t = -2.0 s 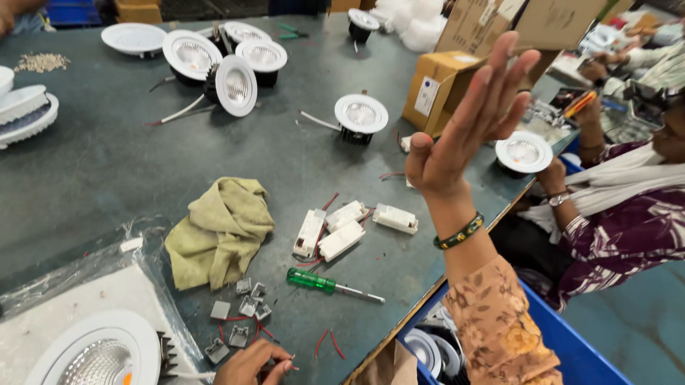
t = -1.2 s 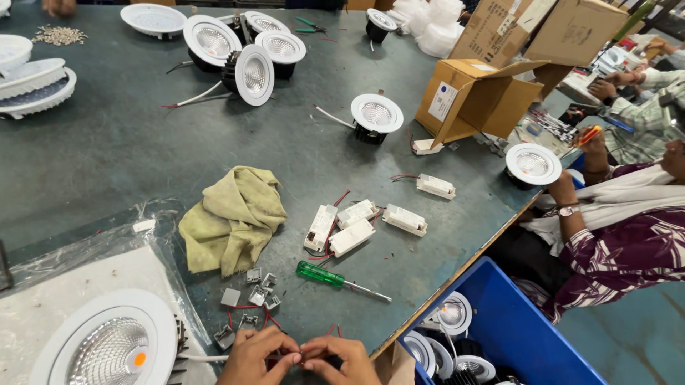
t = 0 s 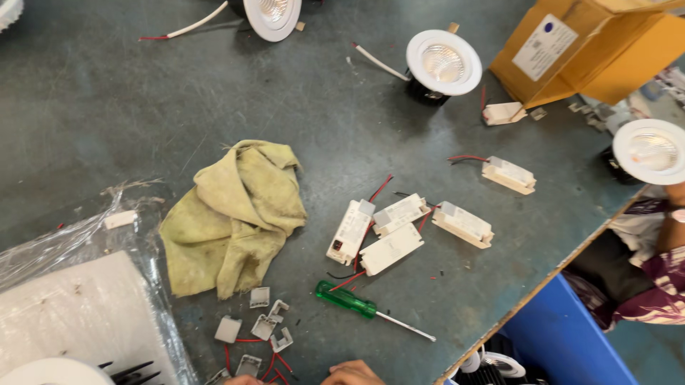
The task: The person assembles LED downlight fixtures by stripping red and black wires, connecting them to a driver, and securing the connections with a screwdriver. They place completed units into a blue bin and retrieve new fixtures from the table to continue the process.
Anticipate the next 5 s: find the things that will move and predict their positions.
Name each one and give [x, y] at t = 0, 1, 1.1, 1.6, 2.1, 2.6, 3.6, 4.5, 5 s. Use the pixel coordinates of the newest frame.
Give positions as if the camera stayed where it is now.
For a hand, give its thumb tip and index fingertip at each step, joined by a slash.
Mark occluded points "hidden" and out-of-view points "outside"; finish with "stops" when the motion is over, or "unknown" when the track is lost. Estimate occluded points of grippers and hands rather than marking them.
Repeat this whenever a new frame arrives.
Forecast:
left hand: [280, 381]/outside outside outside outside outside outside outside/[290, 379] outside outside
right hand: outside outside outside outside/[320, 384] outside outside outside outside outside/[315, 384]

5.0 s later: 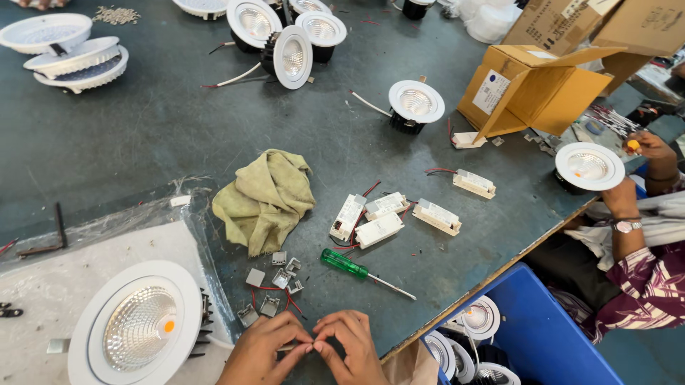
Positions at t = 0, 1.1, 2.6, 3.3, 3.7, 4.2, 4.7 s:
white LED driver with red wires: [379, 229] [379, 229] [379, 229] [380, 231] [389, 228] [335, 317] [333, 316]
left hand: [304, 351]/[304, 342] [311, 332]/[311, 321] [300, 334]/[295, 327] [304, 331]/[299, 327] [303, 322]/[299, 316] [300, 323]/[299, 316] [308, 331]/[304, 323]
right hand: [316, 344]/[323, 340] [354, 323]/[357, 311] [318, 325]/[316, 330] [384, 248]/[363, 224] [402, 244]/[414, 213] [400, 311]/[440, 270] [344, 330]/[339, 304]

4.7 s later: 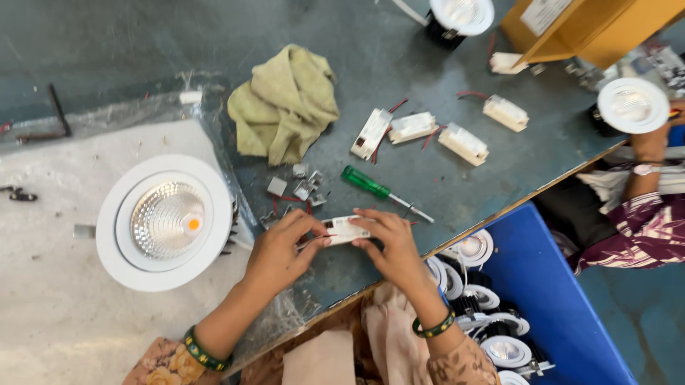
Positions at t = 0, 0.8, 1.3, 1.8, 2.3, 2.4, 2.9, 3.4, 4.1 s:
left hand: [325, 241]/[321, 233] [323, 251]/[320, 247] [320, 254]/[316, 250] [304, 248]/[311, 241] [304, 239]/[307, 233] [302, 240]/[305, 232] [305, 241]/[311, 235] [306, 248]/[310, 241] [313, 245]/[321, 236]
right hand: [357, 244]/[354, 220] [339, 250]/[338, 245] [338, 245]/[338, 243] [332, 241]/[337, 240] [450, 207]/[455, 201] [559, 206]/[615, 181] outside outside [387, 198]/[387, 179]

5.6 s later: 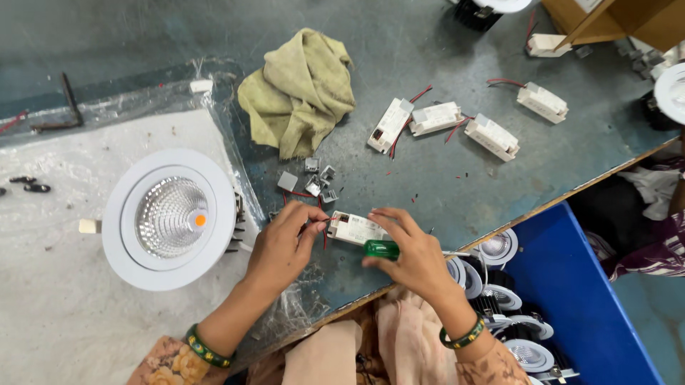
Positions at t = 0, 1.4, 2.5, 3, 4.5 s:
green-handled screwdriver: [409, 251] [410, 227] [390, 236] [412, 234] [404, 243]
left hand: [320, 224]/[319, 217] [331, 242]/[326, 231] [335, 243]/[331, 236] [318, 245]/[317, 237] [327, 230]/[324, 225]
right hand: [368, 256]/[371, 216] [502, 229]/[421, 240] [473, 242]/[402, 251] [493, 247]/[414, 251] [355, 250]/[362, 214]

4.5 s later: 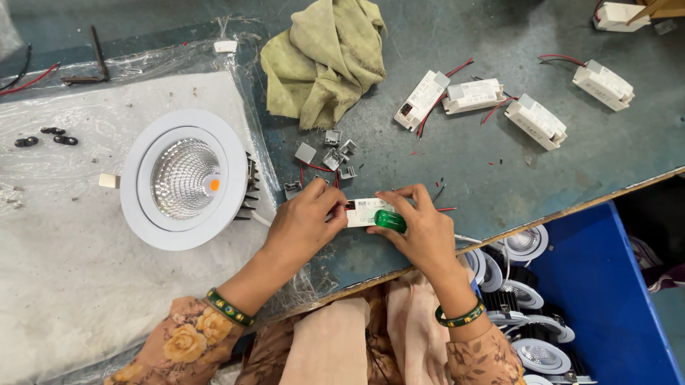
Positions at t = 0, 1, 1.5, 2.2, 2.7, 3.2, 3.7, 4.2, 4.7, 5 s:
green-handled screwdriver: [422, 229] [424, 228] [447, 193] [406, 183] [406, 184] [418, 183] [453, 163] stops
small grey plastic terminal cover: [347, 172] [347, 172] [347, 172] [347, 172] [347, 172] [347, 172] [346, 138] [385, 175] [392, 183] [367, 203]
left hand: [342, 208]/[339, 202] [343, 206]/[340, 204] [344, 199]/[355, 185] [352, 201]/[359, 183] [365, 194]/[372, 183] [331, 220]/[327, 202] [353, 155]/[348, 148] [368, 185]/[370, 178] [359, 207]/[364, 184] [345, 216]/[341, 207]
right hand: [370, 231]/[381, 194] [372, 237]/[386, 191] [557, 189]/[462, 210] [479, 164]/[409, 193] [473, 175]/[405, 195] [403, 193]/[410, 181] [404, 210]/[408, 207] [395, 193]/[396, 175] [399, 195]/[398, 171] [372, 215]/[366, 191]

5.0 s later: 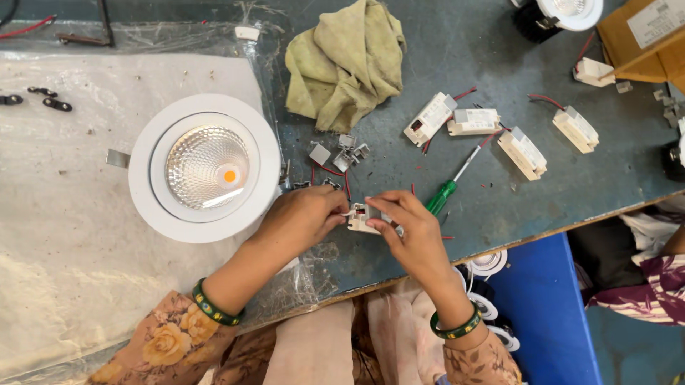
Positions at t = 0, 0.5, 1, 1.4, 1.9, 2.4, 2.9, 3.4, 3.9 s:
white LED driver with red wires: [375, 221] [375, 224] [374, 226] [377, 229] [369, 225] [368, 217] [359, 229] [356, 234] [360, 210]
small grey plastic terminal cover: [374, 213] [371, 212] [368, 213] [369, 215] [360, 213] [357, 221] [356, 231] [354, 235] hidden
left hand: [343, 222]/[340, 212] [347, 223]/[360, 189] [347, 227]/[360, 191] [346, 233]/[359, 197] [336, 224]/[339, 209] [346, 233]/[343, 202] [340, 239]/[336, 216] [330, 244]/[332, 223] [345, 215]/[341, 195]
right hand: [372, 223]/[370, 200] [370, 225]/[368, 202] [365, 226]/[368, 208] [364, 232]/[367, 216] [348, 227]/[360, 208] [348, 225]/[358, 204] [339, 235]/[357, 215] [337, 234]/[354, 220] [340, 213]/[358, 198]

